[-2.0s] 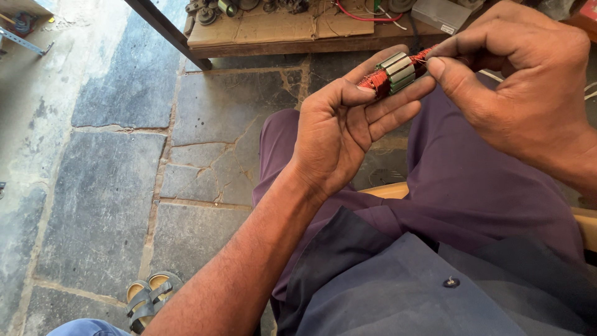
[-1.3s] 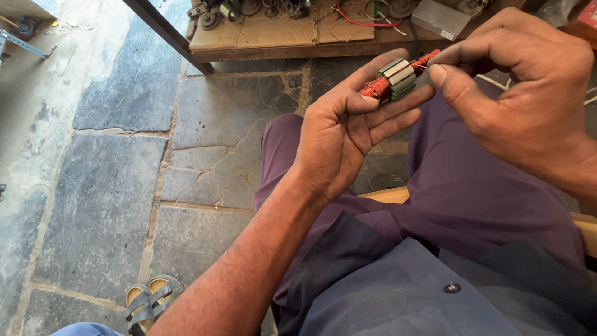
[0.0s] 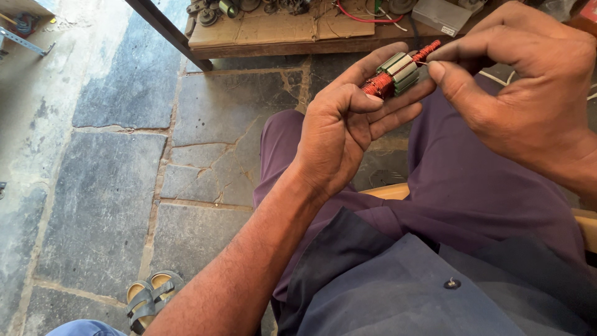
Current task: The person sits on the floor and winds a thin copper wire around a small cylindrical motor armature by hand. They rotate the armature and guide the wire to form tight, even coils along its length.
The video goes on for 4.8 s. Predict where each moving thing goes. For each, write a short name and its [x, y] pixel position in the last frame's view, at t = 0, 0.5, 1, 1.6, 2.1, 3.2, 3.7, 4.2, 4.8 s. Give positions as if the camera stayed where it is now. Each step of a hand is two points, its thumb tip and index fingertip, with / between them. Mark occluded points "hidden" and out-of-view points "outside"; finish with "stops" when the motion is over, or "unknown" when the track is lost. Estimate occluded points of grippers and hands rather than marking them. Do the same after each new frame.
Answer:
small copper-wound motor armature: [398, 73] [396, 73] [390, 68] [400, 79] [395, 94] [402, 122] [390, 116] [402, 118] [408, 125]
thin copper wire strand: [423, 63] [417, 63] [414, 63] [423, 43] [424, 60] [450, 67] [459, 65] [433, 69] [442, 75]
left hand: [368, 102]/[399, 47] [368, 103]/[397, 47] [362, 100]/[388, 37] [374, 106]/[404, 51] [412, 95]/[417, 73] [419, 105]/[427, 106] [403, 92]/[414, 94] [441, 124]/[429, 106] [437, 135]/[441, 118]
right hand: [442, 61]/[450, 60] [449, 61]/[434, 54] [424, 80]/[430, 64] [425, 76]/[435, 37] [429, 81]/[413, 62] [474, 25]/[450, 55] [454, 55]/[425, 70] [454, 57]/[437, 60] [454, 48]/[447, 45]

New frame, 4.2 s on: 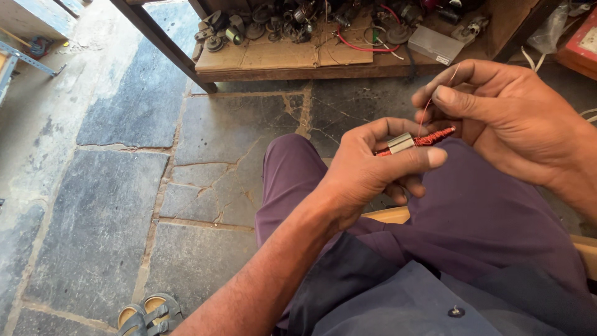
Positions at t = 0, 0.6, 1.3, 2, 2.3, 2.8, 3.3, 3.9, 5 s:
small copper-wound motor armature: [401, 146] [407, 153] [408, 154] [383, 131] [369, 124] [385, 125] [397, 125] [394, 146] [385, 120]
thin copper wire strand: [429, 103] [438, 108] [437, 113] [446, 86] [433, 87] [412, 89] [430, 81] [437, 98] [414, 102]
left hand: [437, 154]/[426, 135] [434, 163]/[437, 147] [439, 164]/[432, 147] [411, 139]/[399, 119] [392, 126]/[379, 110] [404, 132]/[400, 110] [410, 129]/[412, 110] [394, 123]/[405, 123] [374, 110]/[388, 93]
right hand: [448, 93]/[433, 95] [449, 84]/[442, 81] [456, 77]/[448, 72] [472, 66]/[466, 71] [513, 43]/[498, 62] [461, 71]/[444, 61] [469, 70]/[451, 65] [463, 79]/[448, 76] [438, 114]/[429, 106]

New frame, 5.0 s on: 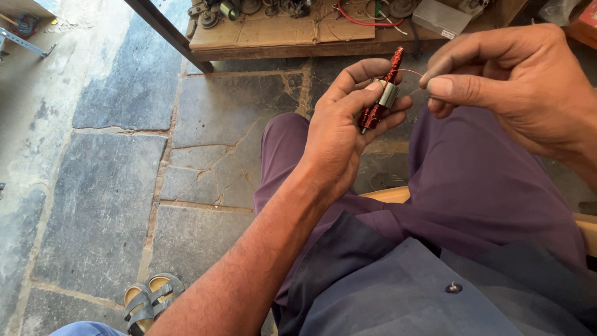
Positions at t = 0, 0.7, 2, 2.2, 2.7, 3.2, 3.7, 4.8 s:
small copper-wound motor armature: [384, 94] [397, 96] [402, 100] [402, 103] [400, 115] [397, 121] [404, 120] [393, 96]
thin copper wire strand: [415, 73] [425, 74] [435, 69] [430, 74] [426, 85] [431, 124] [423, 126] [443, 59]
left hand: [372, 84]/[387, 66] [393, 91]/[397, 68] [399, 91]/[403, 69] [396, 84]/[404, 75] [396, 90]/[404, 87] [414, 103]/[417, 105] [417, 106]/[416, 108] [418, 96]/[410, 83]
right hand: [440, 85]/[431, 77] [445, 72]/[450, 67] [427, 87]/[448, 73] [423, 90]/[444, 78] [419, 101]/[439, 87] [424, 89]/[423, 83] [427, 88]/[425, 87] [501, 24]/[493, 33]

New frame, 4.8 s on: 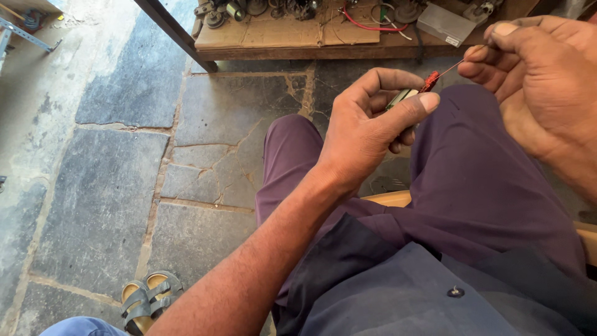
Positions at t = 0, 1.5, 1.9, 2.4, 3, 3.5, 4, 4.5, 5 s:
small copper-wound motor armature: [404, 101] [400, 116] [395, 113] [369, 113] [364, 105] [395, 124] [400, 128] [407, 125] [404, 110]
thin copper wire strand: [453, 66] [439, 99] [436, 93] [420, 106] [411, 65] [446, 55] [460, 64] [434, 89] [430, 81]
left hand: [430, 103]/[421, 89] [431, 108]/[419, 106] [425, 107]/[412, 102] [398, 110]/[392, 107] [380, 87]/[378, 84] [397, 99]/[403, 105] [402, 103]/[410, 109] [405, 106]/[412, 104] [412, 112]/[406, 91]
right hand: [513, 34]/[504, 43] [452, 96]/[446, 89] [456, 95]/[448, 85] [462, 101]/[448, 96] [481, 61]/[485, 40] [488, 41]/[462, 36] [500, 43]/[468, 53] [489, 70]/[460, 72] [452, 75]/[447, 52]

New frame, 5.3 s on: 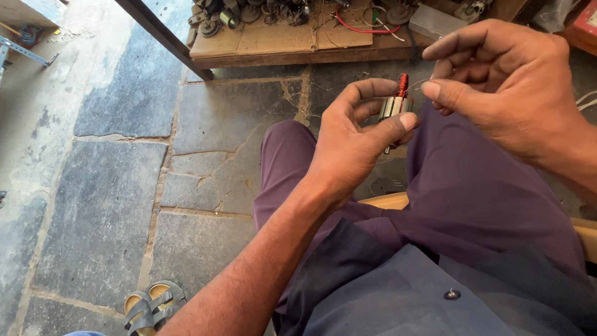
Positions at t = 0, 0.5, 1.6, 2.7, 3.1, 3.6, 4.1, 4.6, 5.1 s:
small copper-wound motor armature: [396, 110] [401, 110] [396, 115] [402, 131] [390, 121] [395, 123] [398, 124] stops
thin copper wire strand: [417, 84] [416, 95] [406, 124] hidden hidden hidden hidden hidden [402, 104]
left hand: [410, 118]/[393, 87] [417, 122]/[397, 87] [408, 127]/[405, 96] [409, 123]/[411, 117] [389, 102]/[394, 96] [393, 107]/[398, 100] [398, 106]/[402, 102] [400, 109]/[402, 98] [409, 115]/[407, 103]
right hand: [431, 87]/[434, 55] [428, 93]/[428, 56] [422, 107]/[420, 94] [419, 117]/[411, 87] [413, 124]/[411, 93] [414, 114]/[411, 92] [419, 114]/[412, 97] [421, 113]/[412, 101] [422, 117]/[421, 108]

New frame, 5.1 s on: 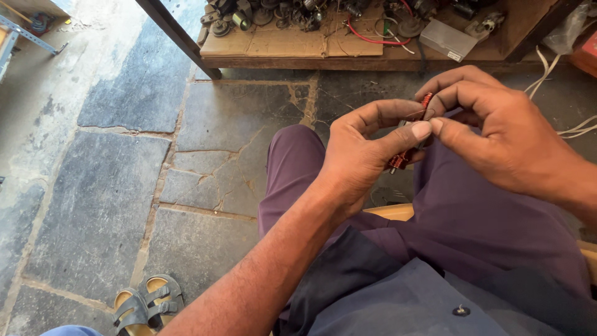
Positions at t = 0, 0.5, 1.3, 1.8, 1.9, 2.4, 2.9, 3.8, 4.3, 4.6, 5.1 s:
small copper-wound motor armature: [412, 133] [399, 118] [392, 99] [402, 107] [402, 109] [410, 108] [398, 101] [413, 106] [412, 105] [416, 108] [409, 103]
thin copper wire strand: [415, 114] [418, 98] [423, 68] [430, 86] [432, 88] [443, 85] [446, 71] [437, 82] [432, 86] [437, 93] [439, 83]
left hand: [424, 125]/[421, 113] [401, 104]/[406, 92] [382, 87]/[391, 74] [384, 88]/[403, 81] [386, 89]/[404, 84] [392, 87]/[408, 86] [380, 83]/[397, 78] [410, 104]/[416, 83] [414, 107]/[412, 84] [422, 112]/[419, 85] [418, 110]/[410, 80]
right hand: [435, 127]/[433, 119] [466, 98]/[469, 88] [455, 87]/[478, 47] [454, 92]/[452, 72] [458, 91]/[464, 82] [475, 86]/[473, 84] [506, 67]/[500, 62] [477, 73]/[460, 67] [462, 90]/[450, 82] [455, 95]/[450, 93] [467, 77]/[468, 71]

